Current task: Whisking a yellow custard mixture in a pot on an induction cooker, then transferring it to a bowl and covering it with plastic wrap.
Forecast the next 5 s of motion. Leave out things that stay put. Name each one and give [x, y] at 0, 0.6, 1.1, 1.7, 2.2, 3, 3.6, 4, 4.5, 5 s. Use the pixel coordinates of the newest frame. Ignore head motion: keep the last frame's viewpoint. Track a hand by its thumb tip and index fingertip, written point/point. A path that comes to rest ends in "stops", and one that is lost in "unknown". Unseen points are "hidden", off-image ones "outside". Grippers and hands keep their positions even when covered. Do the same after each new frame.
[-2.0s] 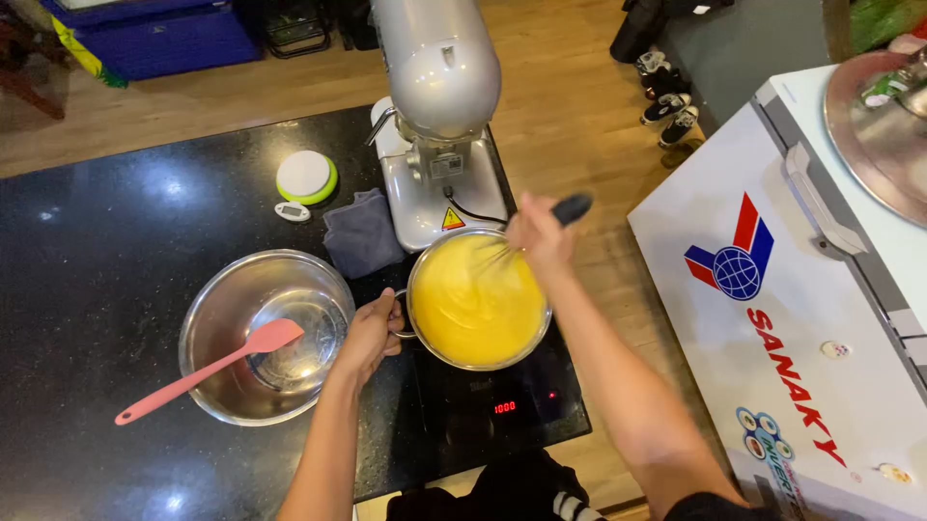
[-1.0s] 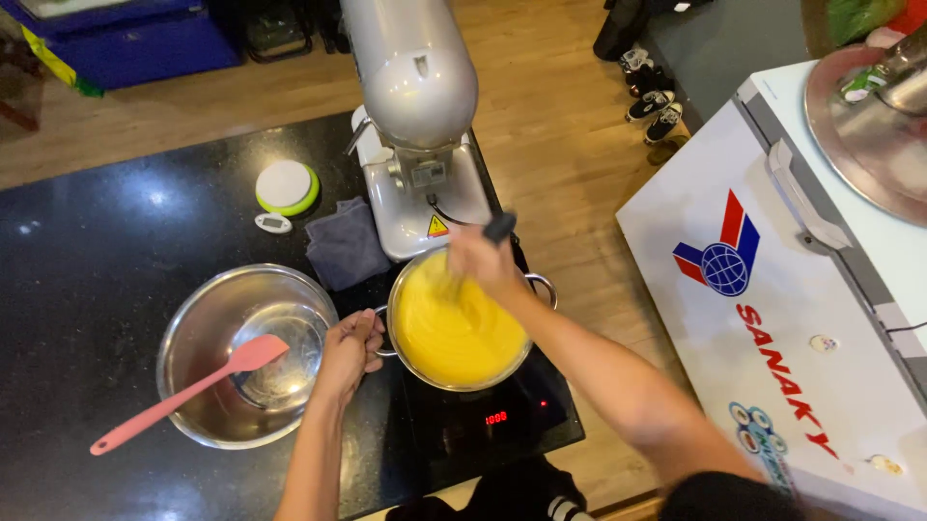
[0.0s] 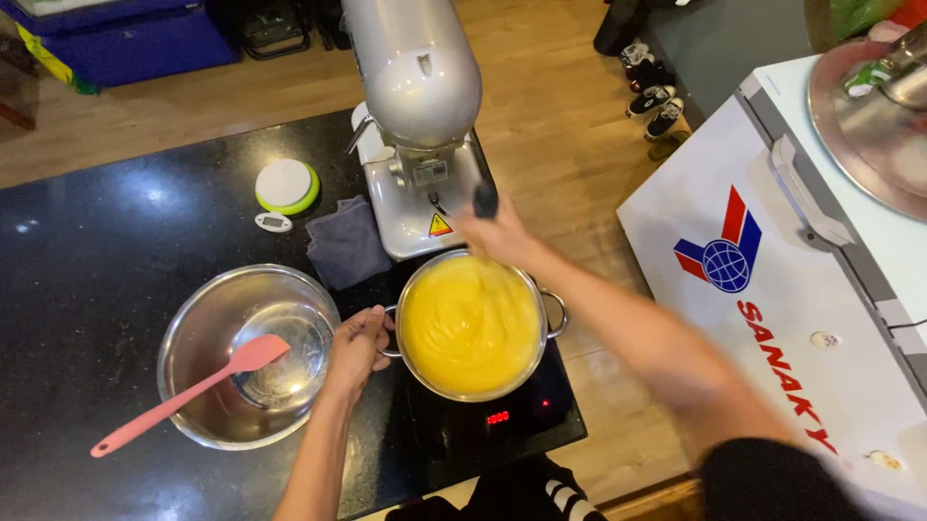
steel pot of custard: [471, 326] [461, 324] [448, 306] [448, 306] [452, 300] [473, 322] [450, 302] [457, 312] [465, 304] [475, 298]
wire whisk with black handle: [491, 252] [480, 288] [494, 242] [496, 252] [494, 254] [524, 266] [500, 254] [510, 244] [494, 274] [517, 228]
left hand: [380, 309]/[390, 329] [373, 305]/[386, 322] [348, 343]/[339, 335] [508, 424]/[508, 396] [356, 355]/[387, 362] [347, 305]/[356, 307] [377, 229]/[392, 241] [389, 236]/[402, 252] [385, 251]/[392, 275] [386, 273]/[385, 299]
right hand: [454, 221]/[473, 235] [470, 250]/[492, 269] [478, 213]/[499, 238] [483, 210]/[507, 235] [494, 217]/[508, 239] [507, 223]/[528, 245] [491, 212]/[505, 222] [497, 203]/[514, 224] [496, 228]/[507, 240] [504, 194]/[521, 221]

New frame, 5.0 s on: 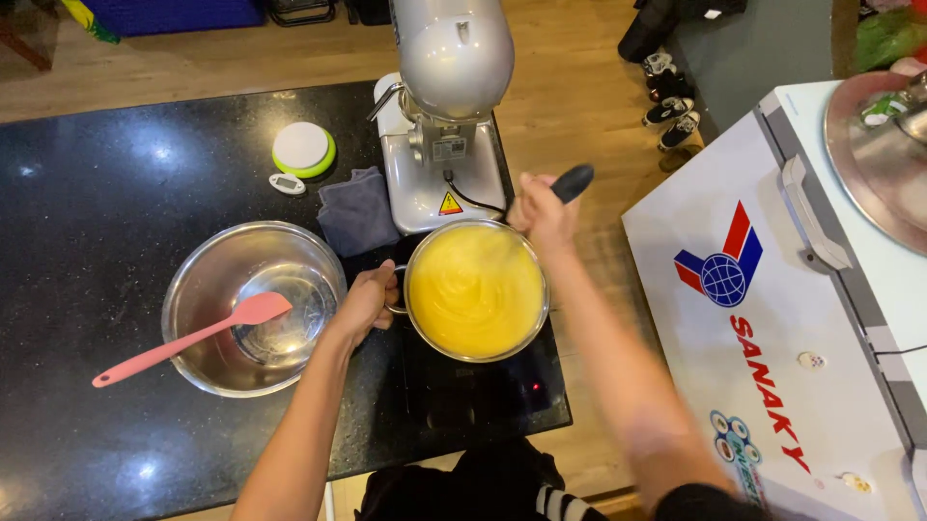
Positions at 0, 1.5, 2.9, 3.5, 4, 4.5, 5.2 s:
steel pot of custard: [477, 291] [473, 298] [476, 301] [482, 296] [483, 312] [490, 318] [491, 311]
wire whisk with black handle: [523, 224] [515, 226] [513, 278] [516, 276] [535, 255] [551, 263] [528, 264]
left hand: [390, 260]/[388, 286] [385, 283]/[388, 312] [359, 309]/[372, 330] [400, 368]/[408, 377] [386, 251]/[393, 257] [390, 256]/[399, 270] [377, 271]/[388, 285]
right hand: [513, 189]/[527, 217] [494, 208]/[505, 225] [525, 230]/[529, 241] [534, 228]/[537, 237] [535, 224]/[546, 246] [548, 221]/[567, 246] [537, 236]/[550, 263]

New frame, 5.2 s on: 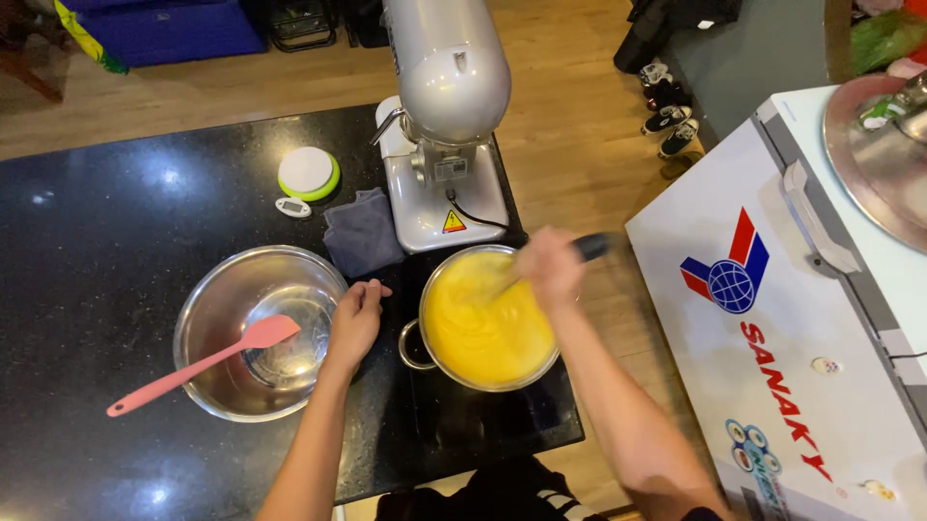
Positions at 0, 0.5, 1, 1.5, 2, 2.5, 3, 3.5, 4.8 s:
wire whisk with black handle: [526, 271] [549, 254] [527, 283] [507, 283] [551, 258] [533, 269] [509, 290] [568, 270] [584, 299]
large steel mixing bowl: [262, 333] [262, 333] [262, 333] [262, 333] [262, 333] [262, 333] [262, 333] [262, 333] [321, 402]
left hand: [376, 281]/[387, 295] [369, 282]/[386, 297] [370, 281]/[390, 293] [374, 279]/[389, 289] [389, 291]/[401, 312] [398, 304]/[399, 334] [396, 302]/[395, 330] [400, 303]/[405, 329] [411, 403]/[393, 384]
right hand: [534, 243]/[547, 270] [544, 224]/[555, 254] [526, 236]/[545, 263] [523, 242]/[542, 271] [541, 222]/[555, 247] [520, 229]/[541, 253] [526, 240]/[537, 261] [599, 223]/[607, 260] [670, 296]/[650, 328]

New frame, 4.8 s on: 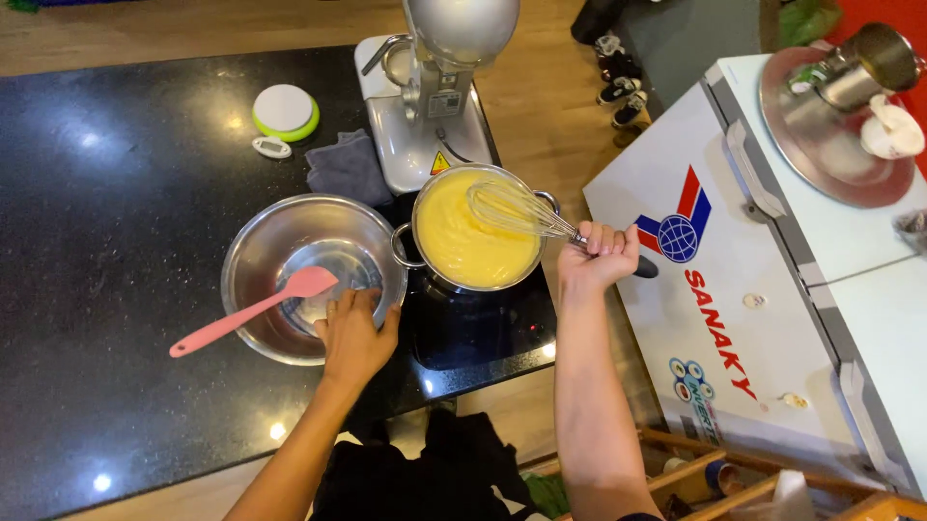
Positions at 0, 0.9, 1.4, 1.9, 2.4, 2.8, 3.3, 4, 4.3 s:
steel pot of custard: [477, 229] [472, 235] [470, 245] [489, 225] [489, 225] [489, 225] [481, 209] stops
wire whisk with black handle: [562, 230] [576, 222] [548, 210] [578, 235] [541, 249] [551, 232] [523, 204] [518, 187] [516, 189]
pink silicone spatula: [256, 310] [256, 310] [256, 310] [261, 304] [276, 298] [292, 293] stops
left hand: [395, 309]/[377, 292] [377, 243]/[390, 248] [380, 245]/[387, 259] [279, 282]/[247, 274] [263, 312]/[239, 327] [318, 287]/[286, 274] [398, 216]/[408, 237] [392, 220]/[393, 243] [393, 225]/[395, 248]
right hand: [638, 228]/[619, 256] [661, 202]/[637, 229] [619, 172]/[596, 206] [665, 230]/[642, 255] [600, 258]/[567, 252] [596, 227]/[583, 230] [520, 158]/[539, 186] [513, 143]/[522, 172] [505, 142]/[517, 167]

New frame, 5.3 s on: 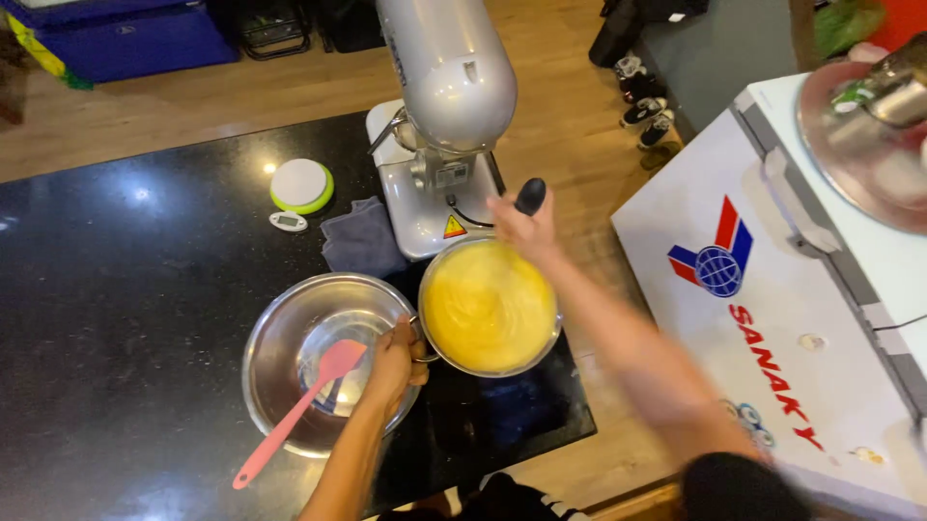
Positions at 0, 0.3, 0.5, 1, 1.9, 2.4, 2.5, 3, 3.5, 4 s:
wire whisk with black handle: [511, 243] [531, 257] [497, 269] [528, 255] [535, 264] [492, 236] [495, 255] [531, 252] [517, 235] [546, 229]
left hand: [402, 315]/[405, 344] [403, 318]/[408, 346] [396, 316]/[403, 343] [397, 327]/[402, 347] [394, 271]/[408, 292] [410, 276]/[412, 301] [404, 276]/[407, 302] [398, 272]/[401, 301] [404, 281]/[406, 309] [406, 282]/[408, 309]
right hand: [492, 202]/[514, 226] [509, 219]/[525, 240] [504, 226]/[524, 256] [505, 216]/[521, 235] [513, 227]/[535, 247] [479, 196]/[497, 216] [495, 233]/[505, 246] [507, 226]/[531, 238] [529, 202]/[524, 212] [528, 192]/[542, 209]

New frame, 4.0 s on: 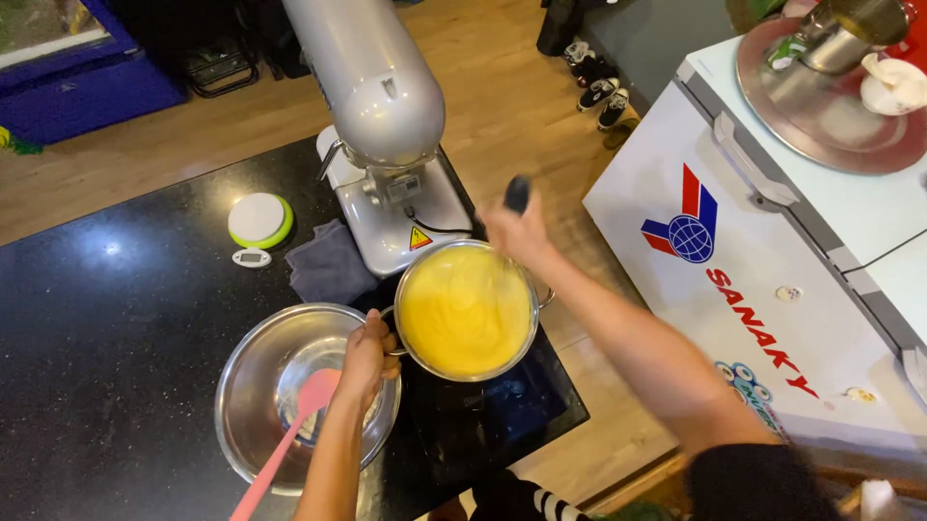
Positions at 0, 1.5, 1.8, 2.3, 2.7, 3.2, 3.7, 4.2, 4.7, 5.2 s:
steel pot of custard: [466, 311] [456, 279] [456, 279] [456, 279] [456, 279] [456, 279] [456, 279] [434, 289] [437, 267] [251, 257]
wire whisk with black handle: [507, 246] [568, 249] [539, 257] [531, 267] [483, 299] [315, 418] [286, 405] stops
pink silicone spatula: [285, 443] [297, 416] [298, 423] [307, 429] [246, 440] [215, 442] [378, 324] [448, 240] [439, 205] [244, 179]
left hand: [373, 312]/[377, 340] [296, 416]/[260, 419] [290, 427]/[278, 433] [305, 437]/[300, 435] [232, 459]/[250, 449] [207, 461]/[234, 458] [361, 377]/[358, 355] [347, 282]/[355, 299] [335, 269]/[324, 287] [127, 278]/[122, 308]
right hand: [484, 210]/[501, 226] [640, 227]/[632, 262] [613, 244]/[604, 280] [598, 260]/[587, 292] [536, 303]/[514, 352] [305, 469]/[274, 453] [415, 367]/[419, 372] [481, 271]/[493, 260] [475, 243]/[483, 244] [281, 229]/[292, 230]

